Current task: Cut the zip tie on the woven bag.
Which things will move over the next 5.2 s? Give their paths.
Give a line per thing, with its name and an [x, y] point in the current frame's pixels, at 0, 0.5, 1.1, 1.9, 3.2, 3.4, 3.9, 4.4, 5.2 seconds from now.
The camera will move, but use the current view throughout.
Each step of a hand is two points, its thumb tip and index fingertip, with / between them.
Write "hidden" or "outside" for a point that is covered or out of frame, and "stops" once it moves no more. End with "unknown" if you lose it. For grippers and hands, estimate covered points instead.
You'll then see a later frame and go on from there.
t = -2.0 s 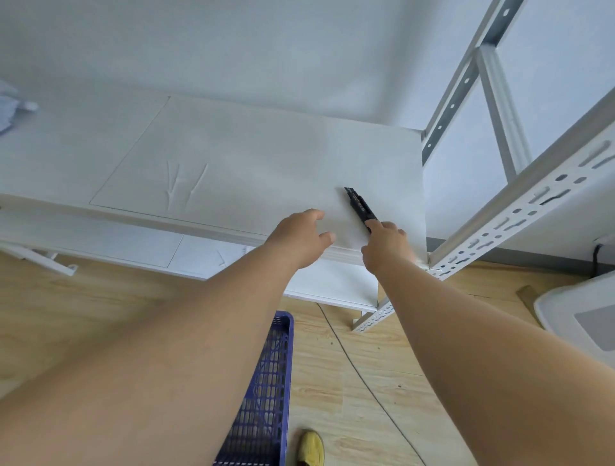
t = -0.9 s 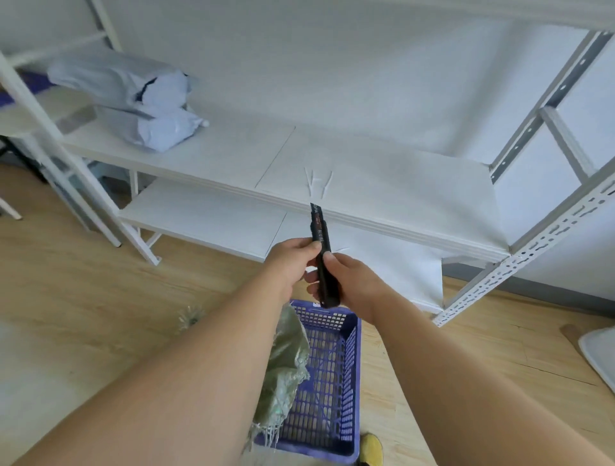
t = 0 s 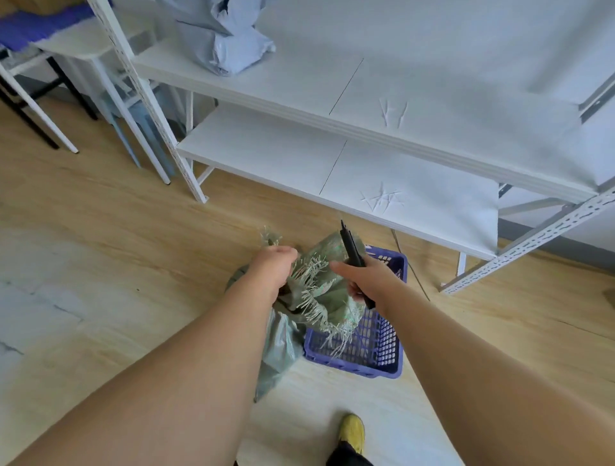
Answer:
black utility knife: [356, 263] [295, 323] [296, 295] [289, 256] [265, 273] [277, 276] [268, 277] [263, 279] [263, 270]
green woven bag: [293, 317] [293, 317] [277, 298] [274, 300] [257, 300] [258, 305] [258, 306] [257, 305] [252, 302]
left hand: [294, 253]/[296, 251] [236, 282]/[238, 279] [269, 307]/[267, 283] [284, 289]/[284, 269] [252, 277]/[255, 274] [253, 279]/[260, 280] [253, 282]/[256, 281] [245, 284]/[251, 281] [252, 277]/[249, 277]
right hand: [329, 265]/[341, 271] [280, 329]/[279, 323] [292, 307]/[300, 293] [288, 263]/[295, 251] [256, 276]/[258, 274] [267, 277]/[268, 273] [265, 283]/[262, 281] [257, 288]/[260, 283] [253, 274]/[255, 274]

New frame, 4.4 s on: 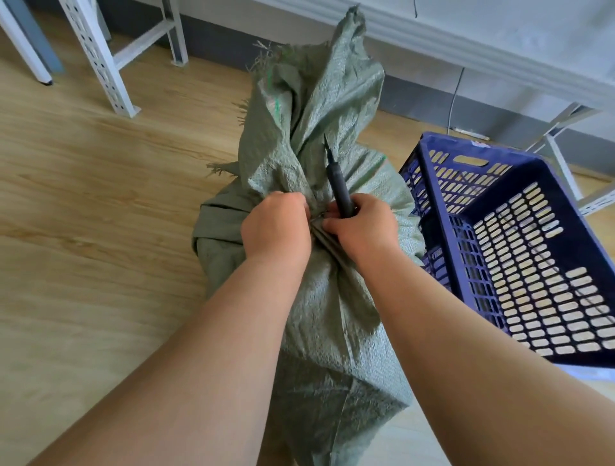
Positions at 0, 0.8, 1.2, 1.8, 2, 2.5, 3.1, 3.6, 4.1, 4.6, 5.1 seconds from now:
black utility knife: [340, 192] [366, 143] [348, 161] [337, 157] [337, 139] [344, 122] [363, 151] [349, 180] [351, 180] [341, 173] [343, 196]
green woven bag: [315, 269] [321, 251] [317, 250] [318, 251] [321, 247] [319, 219] [305, 237] stops
white zip tie: hidden hidden hidden hidden [305, 158] [308, 147] [313, 147] [313, 146] [313, 143] [309, 143] [299, 144]
left hand: [292, 213]/[303, 205] [324, 179]/[314, 181] [320, 183]/[314, 184] [312, 170]/[310, 169] [317, 155]/[315, 154] [316, 146]/[314, 138] [311, 151]/[311, 140] [310, 148]/[311, 139] [310, 144]/[311, 137] [307, 144]/[311, 139] [297, 143]/[300, 139]
right hand: [325, 219]/[329, 207] [327, 166]/[343, 159] [316, 177]/[331, 173] [318, 174]/[315, 159] [325, 156]/[322, 148] [326, 143]/[324, 133] [351, 145]/[354, 166] [345, 181]/[354, 189] [343, 179]/[355, 187] [336, 166]/[345, 180] [328, 164]/[332, 192]

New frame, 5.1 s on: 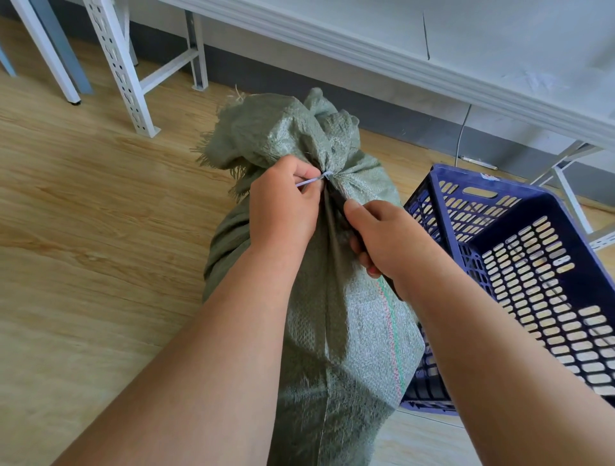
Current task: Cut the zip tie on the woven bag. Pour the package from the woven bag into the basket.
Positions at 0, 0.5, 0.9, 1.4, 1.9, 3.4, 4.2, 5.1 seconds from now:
black utility knife: [357, 231] [365, 236] [380, 215] [383, 190] [492, 119] [552, 98] [488, 134] [475, 174]
green woven bag: [319, 274] [319, 274] [319, 274] [322, 275] [338, 270] [338, 270] [338, 270] [332, 265]
white zip tie: [316, 178] [318, 180] [289, 187] [344, 174] [429, 56] hidden hidden hidden
left hand: [315, 177]/[318, 174] [318, 179]/[321, 175] [293, 180]/[293, 178] [338, 164]/[347, 164] [419, 31]/[425, 45] [551, 96]/[530, 82] [465, 129]/[476, 128] [452, 207]/[401, 149]
right hand: [345, 199]/[347, 226] [349, 201]/[352, 231] [366, 179]/[352, 211] [358, 191]/[365, 180] [451, 97]/[454, 90] [558, 88]/[541, 90] [480, 144]/[477, 130] [437, 161]/[454, 177]

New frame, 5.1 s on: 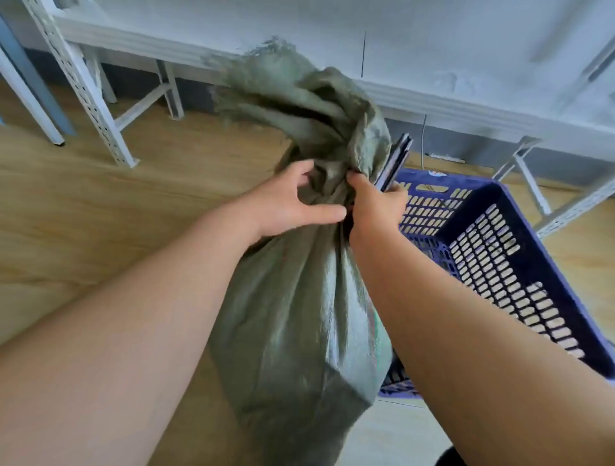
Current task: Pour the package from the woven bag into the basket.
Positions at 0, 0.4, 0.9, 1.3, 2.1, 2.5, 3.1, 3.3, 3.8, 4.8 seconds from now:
black utility knife: [384, 178] [417, 274] [468, 215] [429, 225] [394, 223] [324, 222] [382, 170] [403, 166] [430, 169] outside
green woven bag: [303, 269] [321, 273] [304, 284] [292, 291] [317, 310] [327, 313] [306, 287] [312, 278] [321, 280] [419, 245]
left hand: [347, 210]/[316, 164] [418, 288]/[416, 211] [398, 259]/[439, 259] [406, 282]/[410, 239] [254, 252]/[223, 249] [244, 263]/[240, 258] [268, 182]/[277, 166] [236, 201]/[242, 174] [264, 209]/[270, 232] outside
right hand: [348, 171]/[373, 181] [422, 245]/[429, 251] [450, 215]/[450, 215] [420, 234]/[423, 233] [399, 247]/[400, 223] [331, 236]/[326, 206] [364, 191]/[360, 181] [379, 186]/[381, 178] [400, 190]/[400, 177] outside

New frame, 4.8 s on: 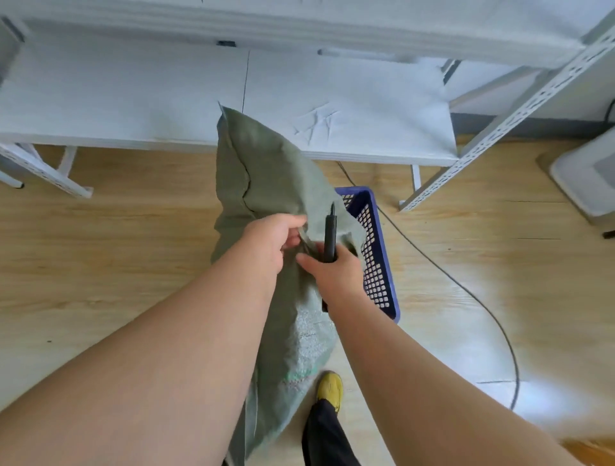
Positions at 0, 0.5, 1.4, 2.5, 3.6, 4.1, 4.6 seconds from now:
black utility knife: [330, 250] [430, 221] [430, 193] [517, 200] [527, 163] [547, 150] [500, 194]
green woven bag: [283, 269] [347, 263] [372, 237] [391, 230] [404, 208] [406, 221] [414, 214]
left hand: [305, 220]/[301, 225] [339, 277]/[292, 253] [351, 187]/[353, 183] [410, 126]/[411, 133] [476, 74]/[513, 72] [475, 215]/[469, 179] [539, 148]/[498, 156]
right hand: [298, 255]/[309, 246] [397, 222]/[411, 221] [400, 194]/[393, 186] [484, 204]/[485, 192] [474, 157]/[495, 156] [498, 145]/[510, 115] [449, 162]/[492, 162]

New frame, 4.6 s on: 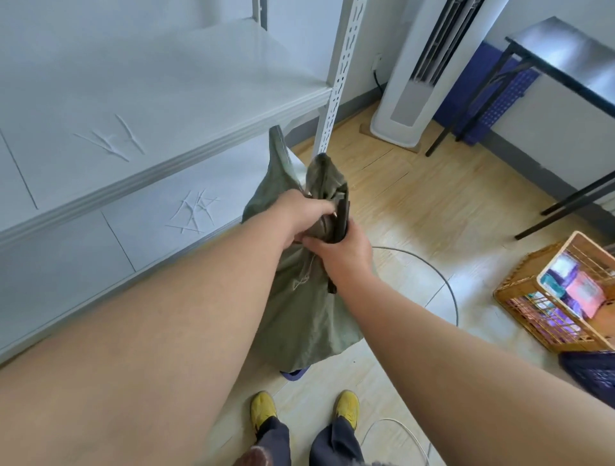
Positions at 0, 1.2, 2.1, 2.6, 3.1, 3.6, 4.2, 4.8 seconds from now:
black utility knife: [339, 235] [331, 218] [330, 191] [324, 212] [325, 248] [308, 253] [305, 239] [293, 251]
green woven bag: [306, 274] [299, 245] [296, 253] [307, 260] [284, 264] [279, 271] [281, 262] [273, 281]
left hand: [339, 206]/[325, 211] [322, 191]/[316, 191] [247, 288]/[229, 282] [324, 279]/[246, 255] [263, 242]/[257, 251] [311, 292]/[271, 272] [258, 239]/[267, 237] [277, 274]/[265, 286]
right hand: [303, 236]/[325, 218] [291, 210]/[316, 195] [326, 211]/[325, 201] [305, 214]/[312, 214] [300, 272]/[304, 240] [286, 261]/[292, 257] [292, 246]/[290, 235] [277, 264]/[274, 244]

